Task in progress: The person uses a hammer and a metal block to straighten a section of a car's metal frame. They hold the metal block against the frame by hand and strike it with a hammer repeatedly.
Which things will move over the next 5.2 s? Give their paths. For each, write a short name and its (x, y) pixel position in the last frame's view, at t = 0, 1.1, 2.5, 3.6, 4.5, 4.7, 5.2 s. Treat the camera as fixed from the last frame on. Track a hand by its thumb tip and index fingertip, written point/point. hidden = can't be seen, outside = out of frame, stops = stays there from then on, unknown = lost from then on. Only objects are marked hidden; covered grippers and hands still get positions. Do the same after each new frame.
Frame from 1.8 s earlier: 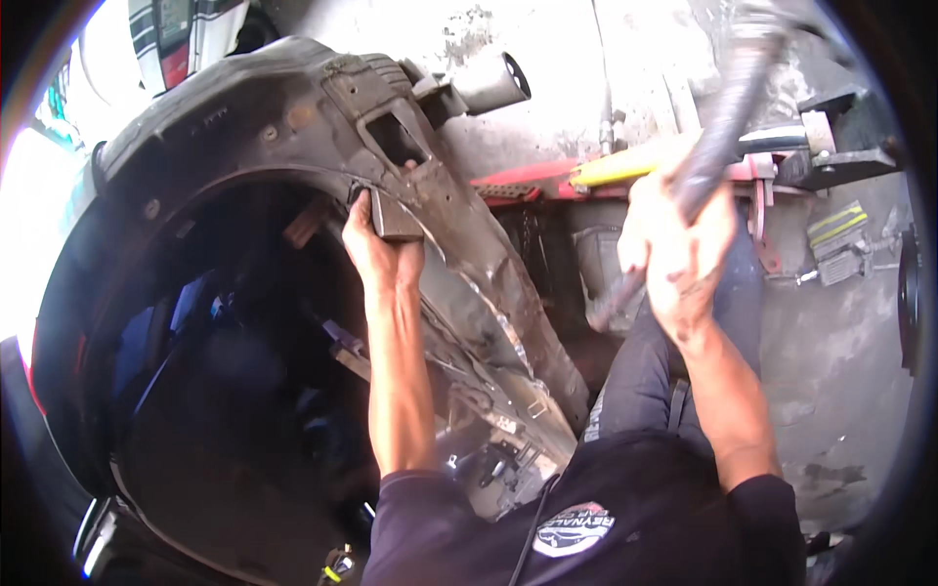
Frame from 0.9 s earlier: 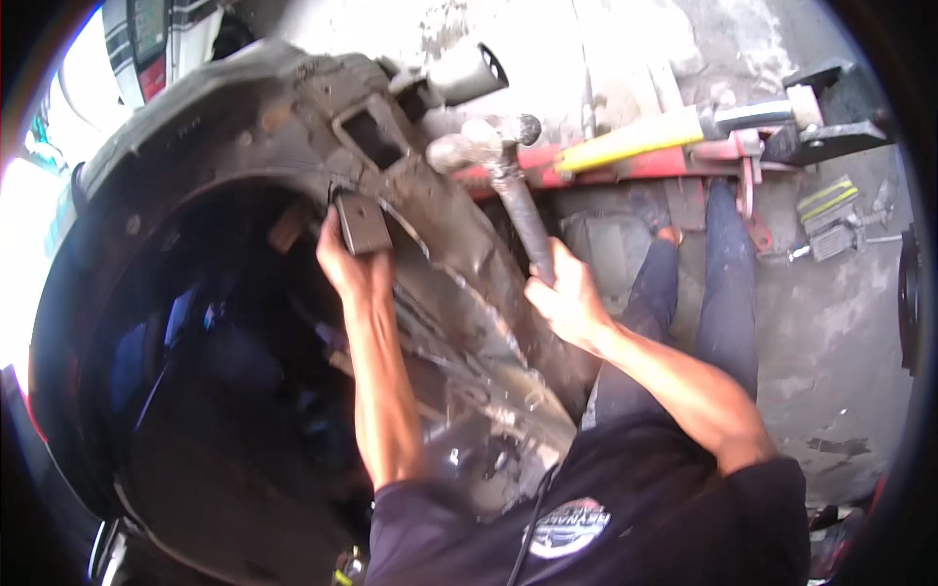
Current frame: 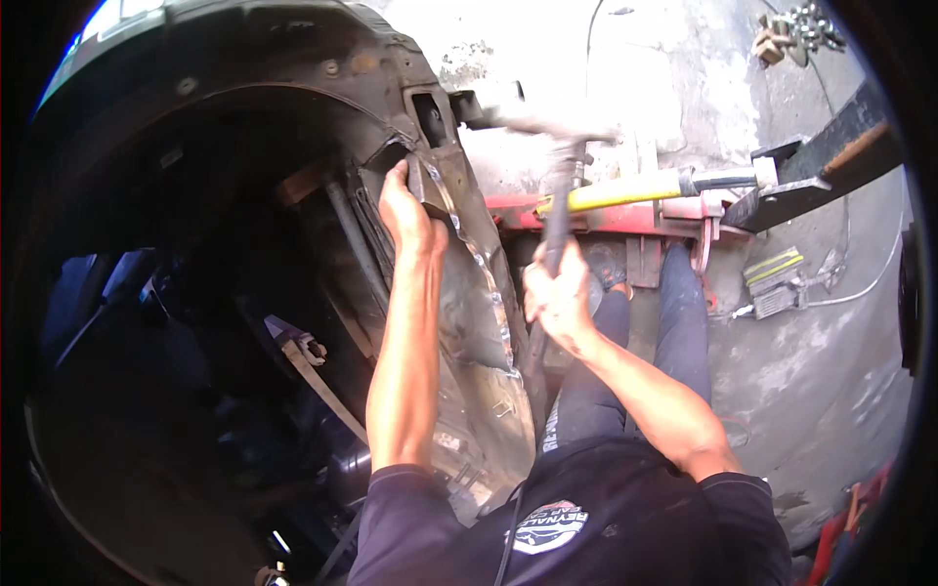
ball-peen hammer: (558, 220) (661, 262) (646, 151) (597, 193) (713, 325) (731, 346) (757, 342)
rectangular metal block: (424, 185) (444, 186) (421, 166) (430, 165) (470, 335) (479, 403) (474, 395)
left hand: (396, 167)/(413, 156) (449, 184)/(440, 167) (420, 164)/(424, 146) (428, 157)/(432, 143) (466, 326)/(467, 302) (470, 384)/(476, 364) (488, 394)/(470, 379)
right hand: (530, 275)/(535, 257) (638, 309)/(647, 294) (623, 194)/(630, 182) (576, 227)/(584, 215) (707, 345)/(708, 343) (725, 358)/(720, 367) (751, 354)/(755, 359)

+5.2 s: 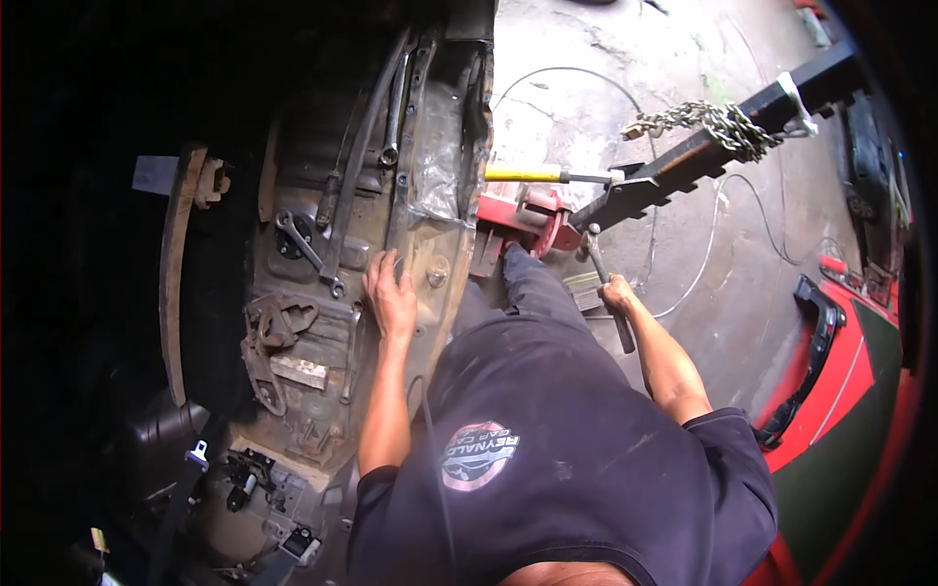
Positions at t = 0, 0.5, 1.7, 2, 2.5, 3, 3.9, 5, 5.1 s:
ball-peen hammer: (605, 278) (595, 325) (583, 329) (589, 326) (585, 323) (591, 338) (586, 362) (617, 413) (621, 413)
rectangular metal block: (399, 267) (396, 267) (388, 270) (386, 282) (381, 292) stops
left hand: (407, 274)/(393, 253) (410, 278)/(403, 256) (408, 277)/(399, 256) (401, 286)/(387, 267) (371, 322)/(358, 307) (447, 380)/(441, 364) outside outside outside
right hand: (601, 288)/(604, 292) (592, 342)/(594, 343) (588, 352)/(590, 348) (589, 350)/(593, 348) (590, 346)/(593, 342) (595, 358)/(598, 362) (597, 377)/(598, 379) (615, 418)/(613, 420) (619, 419)/(616, 422)

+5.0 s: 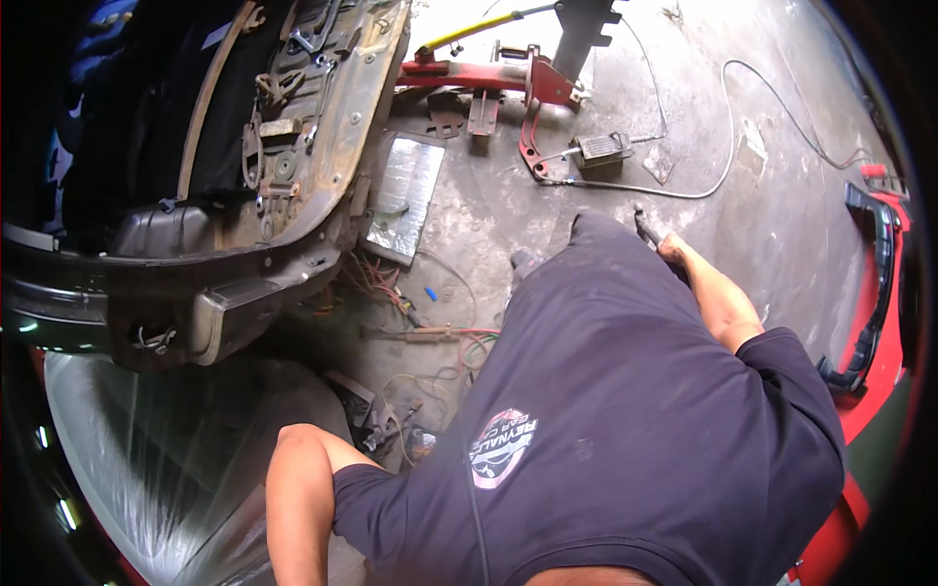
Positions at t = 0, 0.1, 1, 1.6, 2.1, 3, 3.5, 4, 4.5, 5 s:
ball-peen hammer: (657, 239) (661, 237) (699, 221) (678, 228) (661, 202) (631, 159) (616, 85) (595, 55) (531, 33) (549, 61)
right hand: (656, 247)/(655, 254) (661, 246)/(659, 253) (703, 228)/(705, 237) (682, 238)/(683, 248) (662, 253)/(660, 265) (637, 173)/(641, 182) (619, 90)/(626, 96) (596, 61)/(603, 64) (539, 35)/(545, 34) (547, 68)/(550, 68)

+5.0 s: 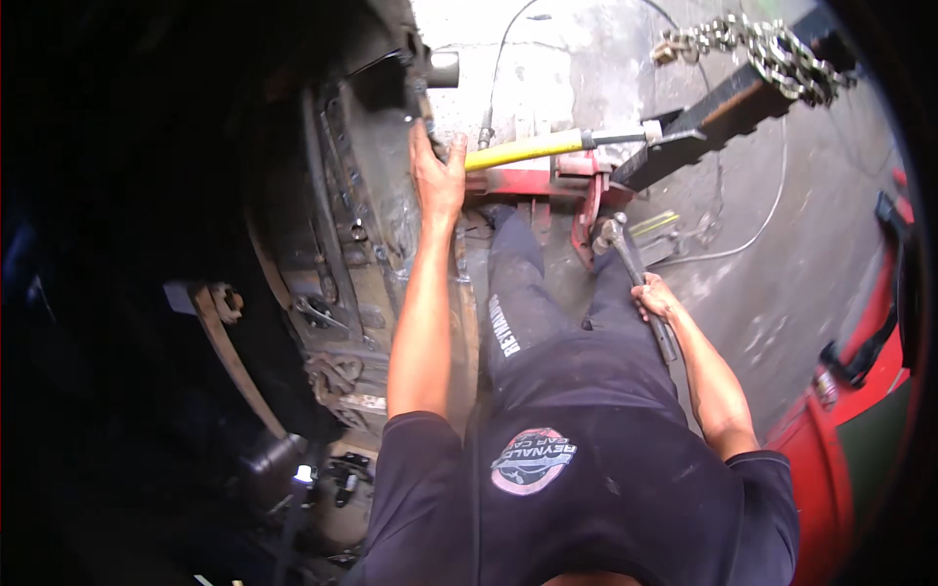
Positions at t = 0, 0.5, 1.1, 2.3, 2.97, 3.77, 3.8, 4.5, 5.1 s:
left hand: (454, 141)/(419, 125) (431, 159)/(411, 130) (430, 163)/(408, 151) (442, 160)/(418, 140) (399, 149)/(401, 144) (391, 147)/(391, 148) (392, 147)/(392, 149) (393, 146)/(393, 147) (436, 177)/(408, 163)
right hand: (632, 292)/(635, 290) (623, 303)/(623, 300) (623, 300)/(620, 297) (615, 286)/(614, 286) (614, 279)/(613, 284) (614, 278)/(613, 285) (614, 278)/(613, 285) (617, 275)/(616, 279) (621, 273)/(619, 277)

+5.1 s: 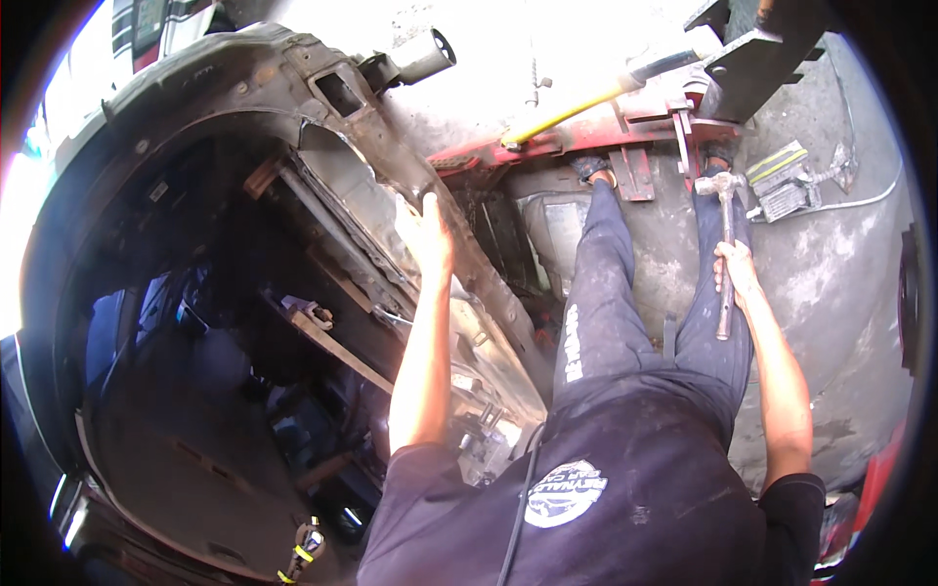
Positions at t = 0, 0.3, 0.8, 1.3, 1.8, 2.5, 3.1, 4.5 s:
ball-peen hammer: (727, 239) (738, 237) (764, 276) (750, 245) (717, 215) (759, 210) (753, 198) hidden
rectangular metal block: hidden hidden hidden (461, 342) hidden hidden (430, 315) (436, 314)
left hand: (432, 195)/(409, 186) (439, 193)/(413, 182) (447, 185)/(422, 164) (454, 207)/(426, 189) (407, 269)/(385, 268) (418, 279)/(391, 277) (443, 310)/(429, 307) (448, 317)/(439, 312)
right hand: (719, 247)/(719, 252) (727, 243)/(726, 247) (754, 248)/(752, 252) (751, 272)/(758, 271) (736, 251)/(745, 243) (782, 250)/(790, 239) (780, 236)/(789, 229) (834, 234)/(843, 228)

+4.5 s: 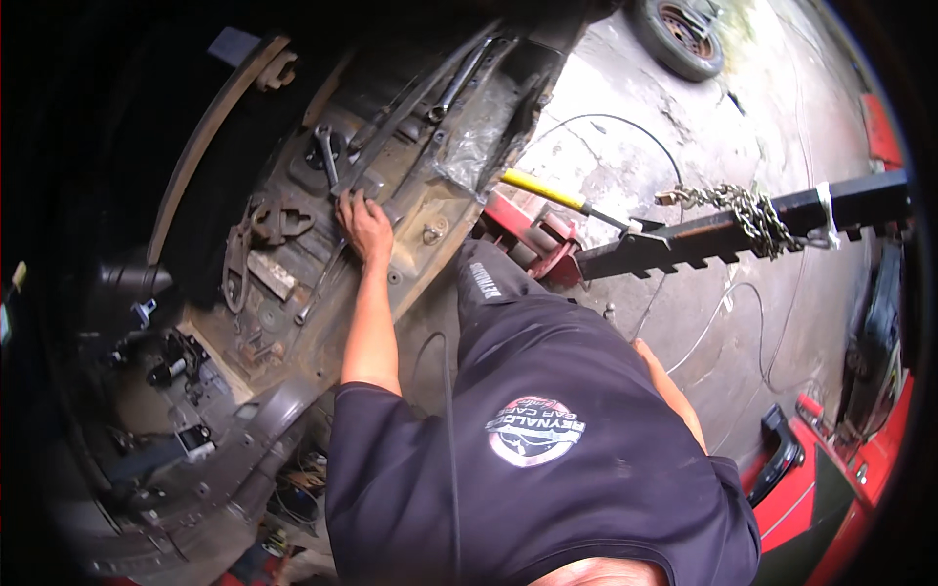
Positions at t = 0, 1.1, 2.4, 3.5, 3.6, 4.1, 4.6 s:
ball-peen hammer: hidden (590, 264) (568, 88) (557, 63) (570, 70) (577, 84) (581, 107)
left hand: (369, 201)/(360, 191) (378, 204)/(371, 188) (392, 192)/(382, 182) stops
right hand: (624, 347)/(629, 349) (594, 286)/(598, 286) (580, 113)/(590, 111) (555, 93)/(575, 95) (568, 101)/(581, 102) (579, 114)/(597, 115) (584, 130)/(601, 133)

